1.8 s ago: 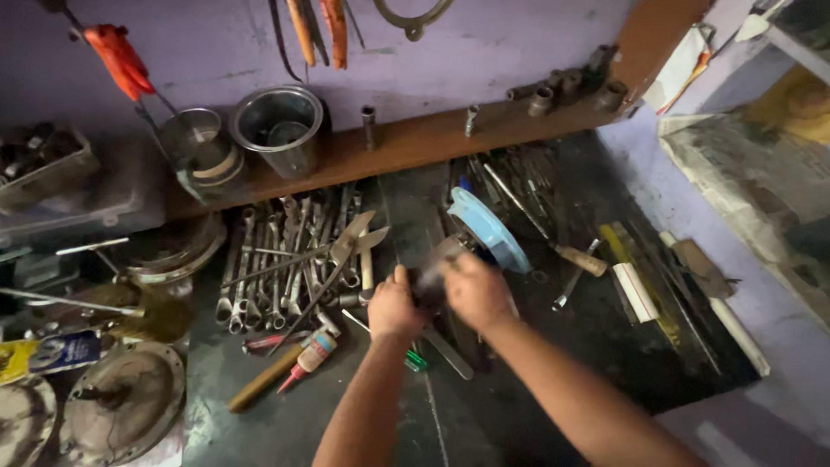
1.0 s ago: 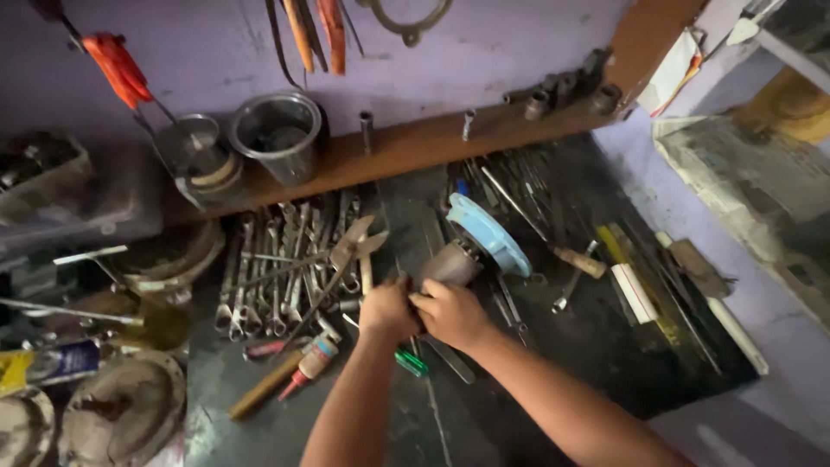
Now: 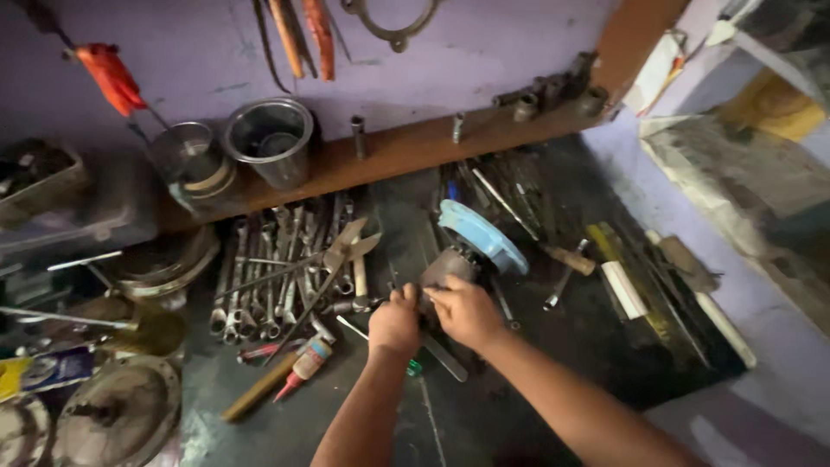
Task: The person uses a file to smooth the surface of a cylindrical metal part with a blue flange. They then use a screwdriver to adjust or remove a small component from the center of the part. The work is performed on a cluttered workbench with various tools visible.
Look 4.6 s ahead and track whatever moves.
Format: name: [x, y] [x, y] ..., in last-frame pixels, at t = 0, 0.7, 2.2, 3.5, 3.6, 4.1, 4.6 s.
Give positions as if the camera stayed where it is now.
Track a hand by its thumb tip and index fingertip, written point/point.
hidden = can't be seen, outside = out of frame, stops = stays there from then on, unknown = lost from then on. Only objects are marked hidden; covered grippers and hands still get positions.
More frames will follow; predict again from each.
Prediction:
dark piece of sandpaper: hidden [463, 282] [427, 284] [426, 279] [448, 273] [459, 273] [462, 271]
left hand: [416, 320]/[410, 292] [475, 301]/[466, 289] [437, 310]/[419, 298] [444, 286]/[427, 265] [467, 279]/[429, 248] [476, 288]/[441, 265] [477, 287]/[443, 261]
right hand: [437, 303]/[429, 292] [478, 283]/[474, 272] [472, 222]/[459, 220] [480, 236]/[470, 235] [478, 235]/[469, 233] [478, 236]/[470, 203] [473, 232]/[472, 211]

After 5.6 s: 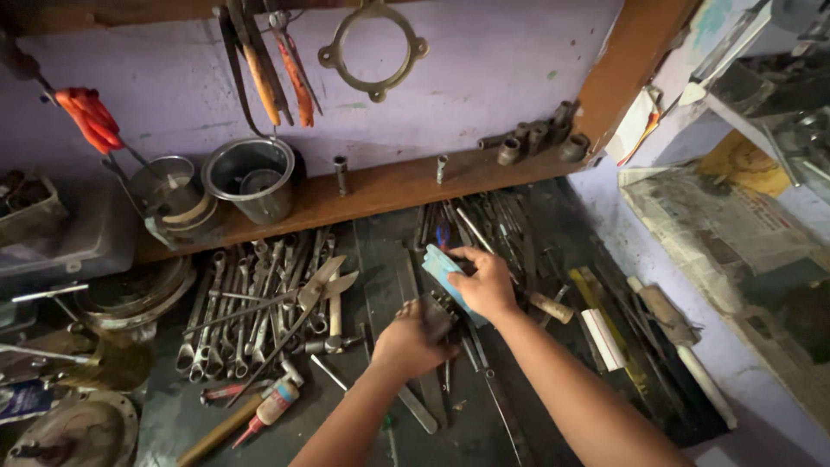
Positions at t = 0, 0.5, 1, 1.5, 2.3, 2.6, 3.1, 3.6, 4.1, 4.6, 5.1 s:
cylindrical metal rotor with blue flange: [441, 310] [434, 314] [434, 313] [431, 318] [433, 317] [435, 316] [434, 320] [433, 321] [433, 322] [432, 327] [432, 317]
dark piece of sandpaper: [433, 319] [404, 328] [421, 320] [400, 328] [397, 326] [424, 313] [425, 311] [423, 313] [400, 325] hidden hidden
left hand: [455, 350]/[412, 294] [409, 341]/[396, 329] [438, 329]/[409, 313] [413, 344]/[403, 323] [414, 335]/[399, 307] [445, 318]/[414, 289] [445, 321]/[426, 297] [438, 325]/[419, 302] [411, 317]/[405, 314] [394, 331]/[383, 338] [408, 340]/[382, 311]

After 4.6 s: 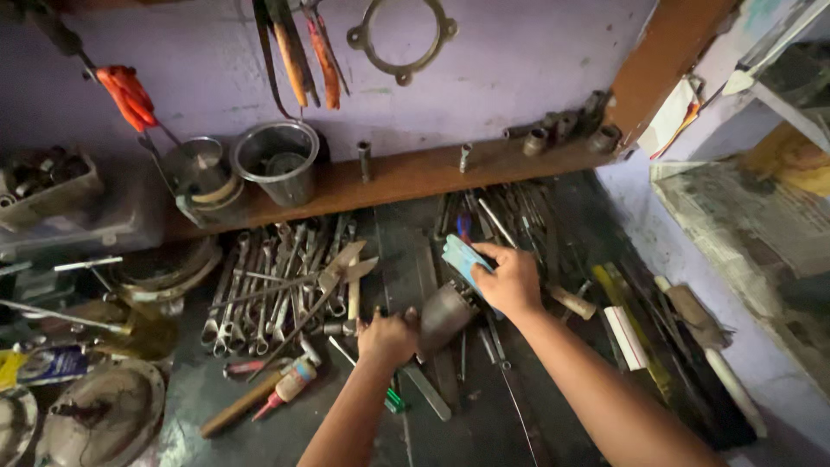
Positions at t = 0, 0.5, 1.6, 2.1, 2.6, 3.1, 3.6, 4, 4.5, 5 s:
cylindrical metal rotor with blue flange: [451, 306] [452, 296] [454, 299] [453, 290] [450, 291] [449, 295] [447, 294] [451, 288] stops
dark piece of sandpaper: hidden hidden [446, 302] [440, 293] [412, 305] [425, 305] [405, 321] hidden hidden hidden
left hand: [413, 308]/[401, 314] [427, 318]/[401, 288] [461, 316]/[433, 274] [462, 308]/[427, 279] [437, 324]/[412, 293] [445, 324]/[429, 290] [422, 338]/[400, 300] [456, 284]/[432, 268] [474, 291]/[443, 280] [472, 307]/[439, 286]

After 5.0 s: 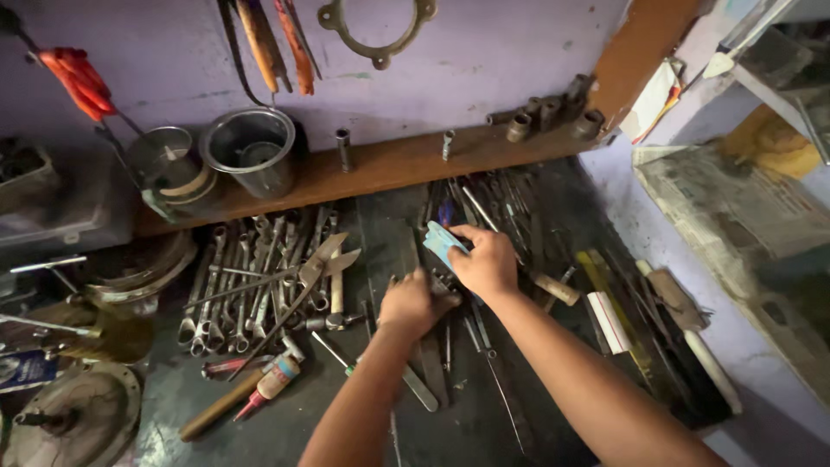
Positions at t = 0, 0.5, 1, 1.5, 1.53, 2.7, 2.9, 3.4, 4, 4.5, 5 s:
left hand: [455, 304]/[421, 283] [429, 342]/[388, 305] [458, 331]/[414, 284] [467, 330]/[418, 280] [459, 330]/[411, 285] [435, 307]/[407, 279] [424, 305]/[402, 299] [439, 302]/[415, 282] [401, 291]/[381, 288] [407, 296]/[394, 303] [397, 295]/[388, 298]
right hand: [451, 248]/[452, 229] [450, 252]/[450, 231] [456, 256]/[453, 233] [457, 255]/[456, 232] [457, 255]/[455, 232] [459, 253]/[457, 234] [459, 255]/[457, 234] [464, 260]/[464, 239] stops

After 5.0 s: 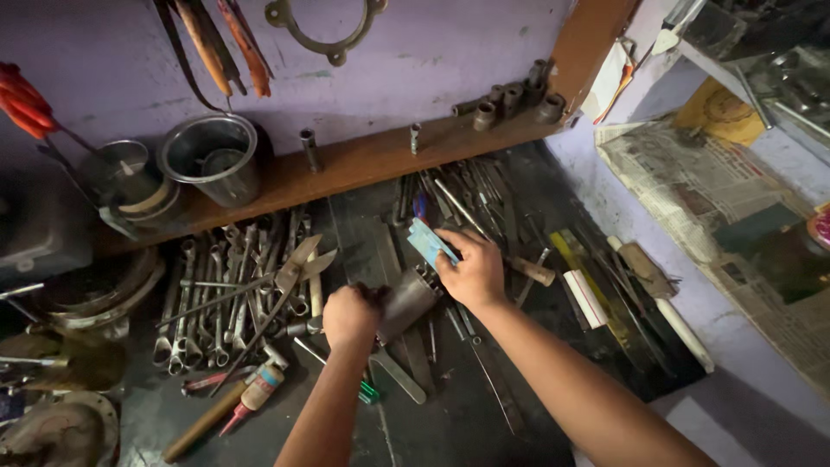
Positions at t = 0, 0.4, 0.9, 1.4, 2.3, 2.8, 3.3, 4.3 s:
dark piece of sandpaper: [375, 298] [402, 292] [413, 291] [413, 287] [405, 285] [368, 313] [355, 324] hidden
flat metal file: hidden hidden hidden hidden hidden hidden [530, 272] [390, 262]
steel ring spanner: [532, 278] [532, 278] [532, 278] [532, 278] [538, 315] [559, 331] [561, 317] [561, 317]
left hand: [377, 294]/[368, 298] [411, 300]/[400, 289] [428, 294]/[413, 282] [414, 286]/[408, 283] [402, 291]/[396, 277] [406, 323]/[367, 291] [394, 349]/[354, 315] [414, 331]/[375, 309]
right hand: [438, 252]/[438, 229] [438, 251]/[438, 229] [429, 245]/[429, 224] [428, 238]/[430, 226] [518, 289]/[537, 282] [525, 293]/[536, 267] [540, 281]/[547, 282] [417, 303]/[406, 276]

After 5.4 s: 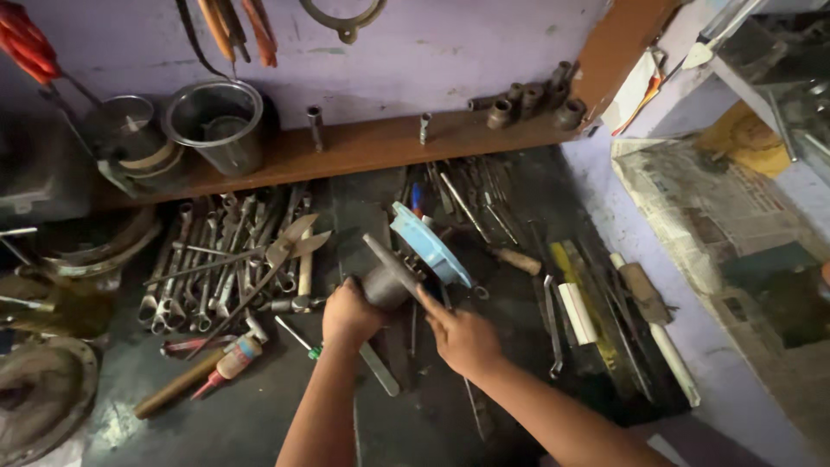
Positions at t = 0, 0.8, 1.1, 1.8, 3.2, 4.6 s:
flat metal file: [396, 267] [438, 267] [394, 307] [399, 297] [387, 310] [354, 271]
left hand: [397, 321]/[362, 292] [372, 333]/[361, 282] [372, 334]/[353, 280] [374, 336]/[349, 291] [384, 338]/[340, 306] [379, 326]/[340, 286]
right hand: [431, 321]/[419, 288] [453, 339]/[461, 349] [429, 346]/[439, 341] [433, 330]/[441, 331] [424, 342]/[442, 348] [385, 311]/[401, 318]

